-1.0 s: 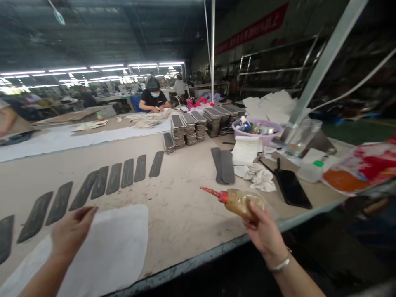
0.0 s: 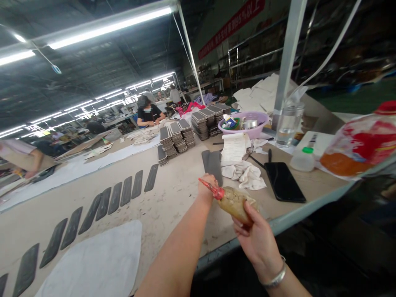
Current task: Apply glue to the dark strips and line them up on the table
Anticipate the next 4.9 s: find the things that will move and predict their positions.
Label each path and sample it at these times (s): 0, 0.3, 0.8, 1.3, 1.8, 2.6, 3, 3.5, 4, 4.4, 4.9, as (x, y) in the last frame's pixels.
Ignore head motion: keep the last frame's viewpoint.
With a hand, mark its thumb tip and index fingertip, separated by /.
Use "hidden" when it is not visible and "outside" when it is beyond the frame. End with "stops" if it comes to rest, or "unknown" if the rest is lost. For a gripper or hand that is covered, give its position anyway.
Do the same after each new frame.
glue bottle with red nozzle: (235, 204) (234, 204) (238, 203) (222, 214) (185, 244) (191, 246) (210, 225) (214, 222) (182, 252) (190, 254) (222, 220)
dark gray strip: (215, 167) (215, 166) (215, 167) (194, 223) (198, 222) (195, 220) stops
left hand: (217, 181)/(216, 184) (218, 182)/(217, 185) (206, 177)/(208, 178) (166, 246)/(172, 243) (167, 253)/(168, 256) (168, 252)/(169, 257) (167, 252)/(168, 256) (167, 252)/(168, 258) (168, 253)/(167, 258) (168, 252)/(168, 257) (167, 253)/(169, 253)
right hand: (245, 202)/(244, 206) (242, 202)/(242, 206) (248, 202)/(247, 207) (225, 214)/(233, 207) (186, 250)/(191, 234) (198, 252)/(195, 243) (212, 230)/(215, 220) (214, 226)/(220, 215) (185, 257)/(186, 244) (193, 259)/(195, 244) (222, 223)/(227, 212)

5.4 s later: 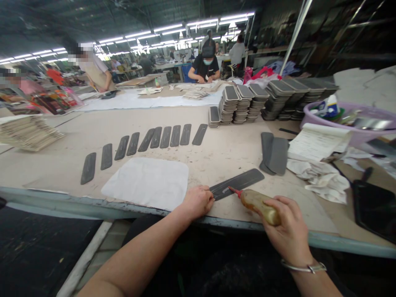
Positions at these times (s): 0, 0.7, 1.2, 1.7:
glue bottle with red nozzle: (259, 205) (281, 199) (271, 208) (286, 195)
right hand: (262, 211)/(265, 203) (279, 202)/(290, 198) (275, 209)/(284, 203) (286, 195)/(299, 191)

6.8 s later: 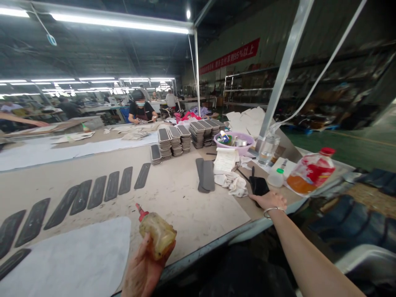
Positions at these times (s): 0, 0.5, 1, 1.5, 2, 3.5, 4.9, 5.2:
glue bottle with red nozzle: (157, 231) (159, 232) (164, 231) (168, 233) (162, 228) (215, 191) (200, 207) (199, 214)
dark gray strip: (209, 175) (209, 175) (209, 175) (209, 175) (209, 175) (211, 171) (166, 230) (172, 224)
crumpled white rag: (233, 183) (233, 183) (223, 190) (227, 182) (230, 184) stops
left hand: (149, 233)/(151, 223) (154, 235)/(155, 223) (160, 235)/(160, 222) (164, 235)/(166, 223) (162, 230)/(162, 218) (214, 194)/(209, 188) (155, 241)/(153, 239) (153, 255)/(155, 250)
right hand: (249, 194)/(270, 194) (249, 194)/(269, 190) (230, 205)/(225, 201) (232, 190)/(235, 179) (186, 222)/(187, 202) (224, 193)/(221, 192) (209, 203)/(208, 198) (198, 215)/(204, 205)

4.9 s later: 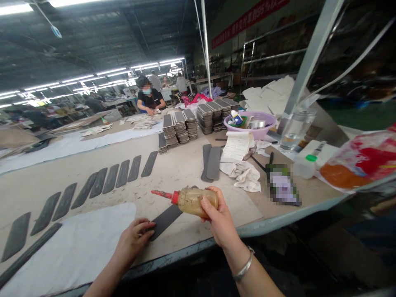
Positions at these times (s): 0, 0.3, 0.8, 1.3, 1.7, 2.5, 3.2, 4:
glue bottle with red nozzle: (195, 200) (195, 208) (172, 231) (162, 238) (163, 238) (188, 217) (188, 220) (165, 246)
dark gray strip: (166, 219) (172, 213) stops
left hand: (154, 229)/(154, 226) (152, 242)/(155, 237) (148, 241)/(153, 242) (147, 242)/(152, 245) (148, 241)/(152, 245) (147, 239)/(152, 242) (147, 241)/(151, 246) (147, 242)/(150, 245)
right hand: (204, 197)/(207, 191) (193, 210)/(203, 198) (173, 237)/(177, 223) (166, 241)/(166, 230) (171, 240)/(165, 234) (191, 221)/(193, 211) (186, 222)/(191, 210) (167, 247)/(169, 235)

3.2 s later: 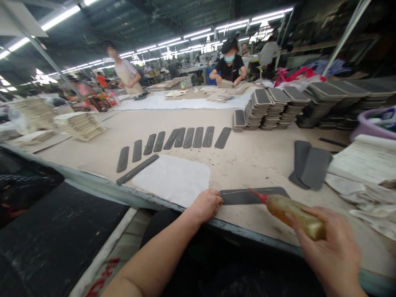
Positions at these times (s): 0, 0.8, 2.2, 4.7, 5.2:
glue bottle with red nozzle: (293, 215) (257, 222) (321, 220) hidden hidden
dark gray strip: (254, 196) (253, 196) (250, 195) (155, 171) (148, 171)
left hand: (221, 203)/(222, 208) (221, 203)/(221, 207) (221, 201)/(220, 205) (137, 194)/(135, 193) (128, 192)/(131, 192)
right hand: (292, 216)/(302, 209) (261, 225)/(264, 216) (322, 220)/(336, 216) unknown

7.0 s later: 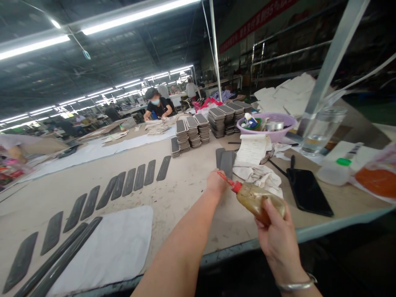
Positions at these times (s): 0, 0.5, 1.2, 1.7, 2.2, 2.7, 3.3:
glue bottle with red nozzle: (259, 202) (232, 220) (195, 244) (201, 239) (228, 214) (213, 231) (196, 247)
dark gray strip: (226, 165) (199, 219) (200, 216) (200, 218) (197, 220) (201, 217) (197, 215)
left hand: (225, 176)/(223, 179) (169, 239)/(175, 237) (172, 252)/(176, 253) (173, 251)/(176, 252) (172, 249)/(176, 250) stops

